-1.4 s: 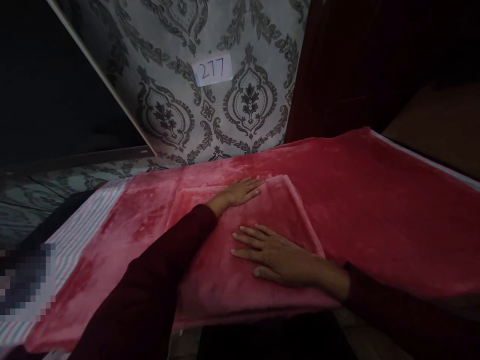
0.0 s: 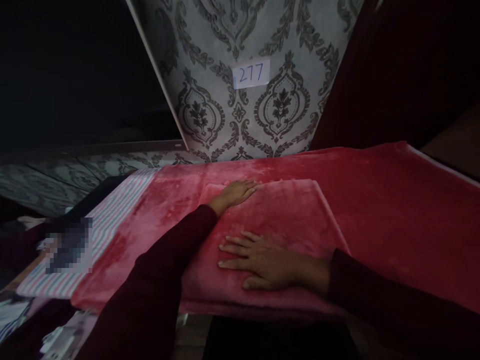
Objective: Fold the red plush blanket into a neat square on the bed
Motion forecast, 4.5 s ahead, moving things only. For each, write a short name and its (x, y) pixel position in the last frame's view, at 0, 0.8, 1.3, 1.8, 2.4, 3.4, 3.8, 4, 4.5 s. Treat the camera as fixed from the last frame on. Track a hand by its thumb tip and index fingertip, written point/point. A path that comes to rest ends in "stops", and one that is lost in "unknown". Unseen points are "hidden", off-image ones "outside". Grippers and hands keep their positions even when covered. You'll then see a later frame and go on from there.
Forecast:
left hand: (254, 190)/(259, 184) (229, 273)/(229, 248) (230, 275)/(230, 251) (228, 273)/(230, 250) (272, 293)/(269, 265) (339, 311)/(344, 274) (337, 309)/(340, 275) (336, 309)/(342, 275) (343, 315)/(363, 293)
right hand: (240, 292)/(218, 265) (205, 230)/(196, 217) (209, 197)/(207, 189) (222, 230)/(212, 218) (243, 204)/(236, 191) (281, 209)/(271, 193) (281, 189)/(275, 180) (284, 183)/(280, 174) (289, 220)/(276, 202)

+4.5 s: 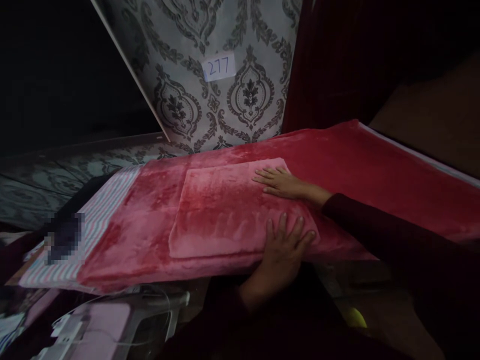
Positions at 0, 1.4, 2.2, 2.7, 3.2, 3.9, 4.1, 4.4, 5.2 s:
red plush blanket: (237, 207) (237, 207) (237, 207) (240, 212) (236, 203) (242, 197) stops
left hand: (300, 251)/(312, 233) (218, 216)/(208, 199) (209, 178)/(205, 171) (193, 177)/(189, 179) unknown
right hand: (260, 191)/(251, 179) (276, 208)/(273, 189) (256, 173)/(259, 164) (272, 168)/(282, 160) (273, 150)/(273, 143) (313, 215)/(298, 207) (316, 199)/(300, 192) (267, 201)/(265, 183) (260, 185)/(251, 174)

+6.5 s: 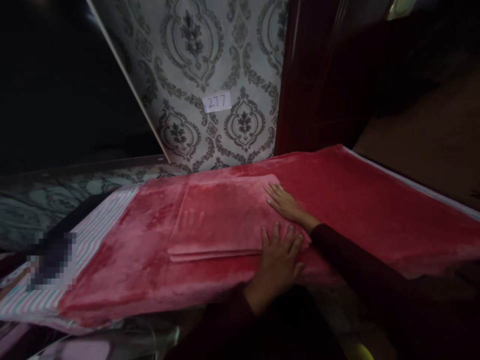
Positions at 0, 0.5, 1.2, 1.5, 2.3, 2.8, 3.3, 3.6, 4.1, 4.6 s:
left hand: (307, 265)/(303, 236) (229, 208)/(237, 200) (215, 197)/(212, 188) (214, 197)/(211, 189) (214, 196)/(212, 188) (241, 189)/(238, 181) (218, 192)/(214, 186) (197, 196)/(195, 189) (208, 196)/(207, 188) (208, 197)/(207, 189)
right hand: (266, 201)/(263, 189) (253, 190)/(253, 181) (245, 190)/(249, 182) (263, 187)/(267, 180) (258, 181)/(260, 180) (259, 181)/(261, 180) (260, 182)/(262, 181) (259, 182)/(262, 180) (212, 194)/(210, 187) (264, 185)/(268, 180)

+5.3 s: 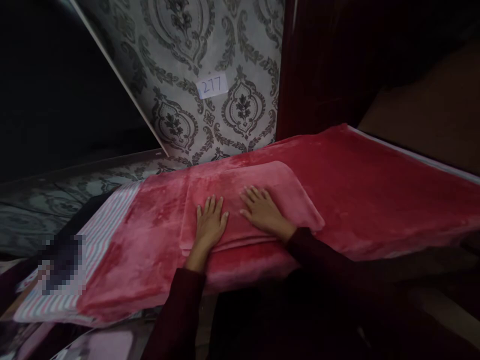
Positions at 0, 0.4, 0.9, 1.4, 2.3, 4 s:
red plush blanket: (245, 205) (245, 205) (245, 205) (245, 205) (245, 205) (258, 223)
left hand: (224, 214)/(222, 200) (224, 212)/(222, 198) (231, 243)/(229, 220) (199, 250)/(198, 227) (248, 247)/(243, 221) (206, 181)/(205, 173)
right hand: (242, 209)/(241, 195) (296, 206)/(294, 192) (266, 234)/(258, 215) (304, 231)/(295, 208) (253, 240)/(244, 221) (282, 159)/(282, 151)

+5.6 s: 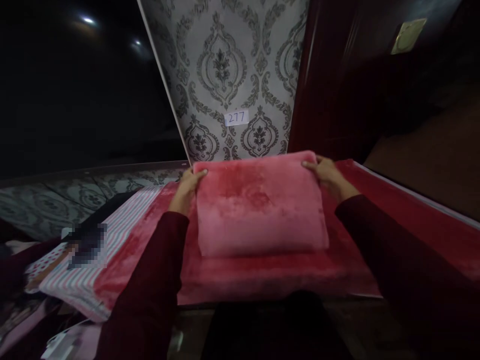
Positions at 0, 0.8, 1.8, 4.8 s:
red plush blanket: (259, 205) (260, 217) (261, 217) hidden
left hand: (211, 171)/(206, 169) (201, 250)/(203, 237) (214, 235)/(208, 221) unknown
right hand: (301, 165)/(300, 160) (329, 241)/(322, 233) (308, 227)/(304, 220) unknown

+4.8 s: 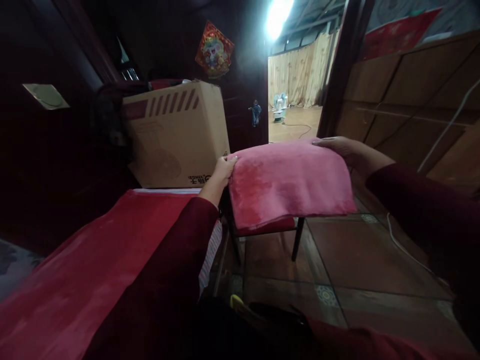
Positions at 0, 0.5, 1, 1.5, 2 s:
left hand: (241, 155)/(238, 158) (238, 154)/(231, 150) (273, 161)/(264, 151) (275, 163)/(266, 150) (259, 197)/(262, 173)
right hand: (311, 144)/(305, 147) (309, 142)/(307, 141) (266, 152)/(259, 150) (293, 147)/(290, 148) (287, 150)/(283, 144)

